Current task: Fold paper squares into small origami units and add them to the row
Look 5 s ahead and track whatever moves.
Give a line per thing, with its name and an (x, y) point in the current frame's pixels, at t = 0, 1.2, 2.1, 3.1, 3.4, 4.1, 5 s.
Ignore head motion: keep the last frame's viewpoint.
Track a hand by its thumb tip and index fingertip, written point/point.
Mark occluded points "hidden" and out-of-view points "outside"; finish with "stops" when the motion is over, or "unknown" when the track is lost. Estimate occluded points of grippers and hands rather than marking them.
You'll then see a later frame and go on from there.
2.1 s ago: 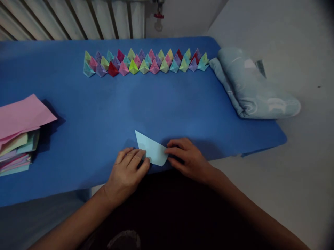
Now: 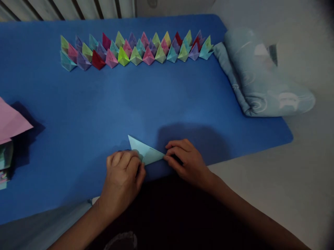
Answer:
light blue folded origami paper: (145, 151) (144, 151) (142, 153) (140, 154) stops
left hand: (141, 162)/(142, 166) (139, 159)/(139, 164) (135, 162)/(150, 153) (133, 160)/(140, 155) (134, 161)/(139, 155) (129, 173)/(142, 166) (128, 180)/(141, 170)
right hand: (166, 155)/(166, 158) (165, 153)/(167, 155) (164, 158)/(154, 160) (151, 156)/(145, 156) (150, 156)/(144, 155) (141, 160)/(144, 155) (150, 168)/(143, 162)

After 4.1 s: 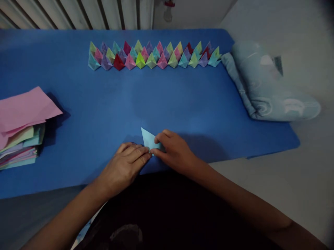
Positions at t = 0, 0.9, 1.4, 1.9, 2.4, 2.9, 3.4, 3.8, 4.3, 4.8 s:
light blue folded origami paper: (150, 141) (151, 142) (153, 142) (155, 144) (156, 150) (153, 138) (158, 155) (160, 157) (167, 159) (164, 147)
left hand: (142, 159)/(154, 154) (142, 165)/(153, 158) (142, 164)/(154, 157) (148, 162)/(153, 158) (150, 162)/(152, 155) (144, 145)/(143, 146) (147, 152)/(145, 157) (147, 156)/(145, 160) (153, 157)/(152, 160) (167, 153)/(159, 133)
right hand: (152, 150)/(155, 145) (162, 154)/(156, 150) (163, 167)/(155, 154) (177, 154)/(170, 143) (169, 157)/(160, 141) (172, 155)/(166, 144) (165, 143)/(161, 131) (167, 143)/(161, 131) (162, 153)/(155, 133) (162, 138)/(158, 136)

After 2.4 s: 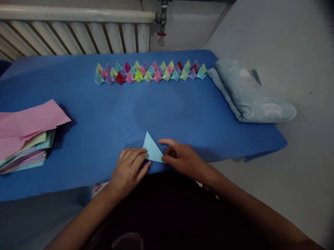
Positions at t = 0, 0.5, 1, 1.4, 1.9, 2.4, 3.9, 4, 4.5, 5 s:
light blue folded origami paper: (152, 150) (149, 137) (152, 149) (154, 152) (161, 155) (159, 146) (152, 144) (152, 143) (153, 143) (163, 138)
left hand: (147, 161)/(149, 155) (141, 143)/(141, 145) (143, 148)/(142, 154) (143, 151)/(142, 157) (149, 154)/(149, 157) (161, 149)/(155, 134) (143, 140)/(146, 132) (146, 140)/(145, 131) (149, 142)/(144, 132) (139, 132)/(142, 129)
right hand: (164, 156)/(156, 142) (165, 151)/(160, 141) (157, 138)/(153, 128) (159, 138)/(154, 129) (156, 150)/(151, 133) (157, 139)/(154, 136) (160, 138)/(149, 131) (159, 138)/(149, 131) (159, 140)/(151, 135) (155, 134)/(157, 130)

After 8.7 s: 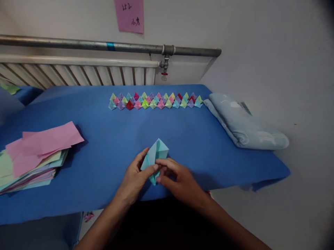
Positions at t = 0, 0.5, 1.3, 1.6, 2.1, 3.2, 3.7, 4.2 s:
light blue folded origami paper: (156, 158) (154, 170) (162, 172) (162, 170) (162, 168) (159, 166) (160, 167) (167, 173)
left hand: (157, 163)/(149, 148) (160, 173)/(155, 154) (158, 166)/(156, 165) (157, 163)/(152, 164) (158, 161)/(154, 161) (154, 162)/(150, 162) (154, 162)/(152, 162) (160, 166)/(154, 169)
right hand: (159, 176)/(155, 169) (166, 160)/(164, 145) (167, 163)/(158, 161) (166, 167)/(161, 163) (163, 164)/(158, 165) (164, 167)/(158, 162) (166, 167)/(159, 164) (164, 167)/(163, 163)

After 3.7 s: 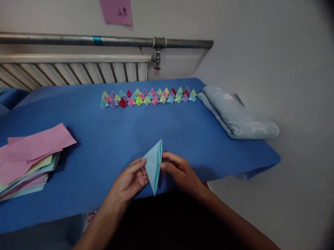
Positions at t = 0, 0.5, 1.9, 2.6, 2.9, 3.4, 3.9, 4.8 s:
light blue folded origami paper: (154, 164) (161, 169) (149, 155) (144, 156) (147, 156) (147, 160) (149, 159) (145, 163)
left hand: (149, 159)/(147, 160) (155, 163)/(149, 166) (147, 156)/(145, 142) (137, 146)/(140, 144) (138, 152)/(142, 141) (143, 156)/(146, 146) (142, 159)/(145, 144) (143, 153)/(142, 158)
right hand: (160, 163)/(153, 161) (158, 163)/(158, 160) (153, 156)/(145, 151) (151, 155)/(142, 149) (154, 152)/(143, 148) (157, 154)/(144, 152) (161, 154)/(148, 152) (155, 164)/(146, 151)

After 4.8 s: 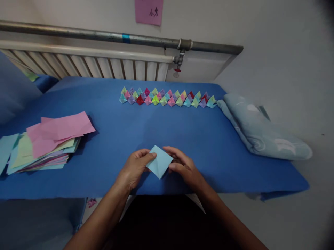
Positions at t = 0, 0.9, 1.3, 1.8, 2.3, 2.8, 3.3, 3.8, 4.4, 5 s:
light blue folded origami paper: (159, 162) (161, 167) (162, 170) (165, 178) (167, 176) (168, 176) (164, 167) (164, 170) stops
left hand: (158, 152)/(156, 156) (165, 167)/(167, 169) (165, 170)/(168, 173) (165, 173)/(168, 177) (163, 171)/(164, 170) (161, 167)/(163, 173) (156, 163)/(157, 165) (157, 168)/(158, 161) (158, 164)/(158, 166) (160, 165)/(160, 167)
right hand: (169, 164)/(161, 150) (169, 165)/(165, 161) (169, 167)/(165, 165) (169, 166)/(167, 169) (172, 160)/(171, 166) (171, 159)/(171, 166) (168, 170)/(167, 163) (173, 169)/(170, 169) (172, 167)/(169, 168) (169, 165)/(167, 167)

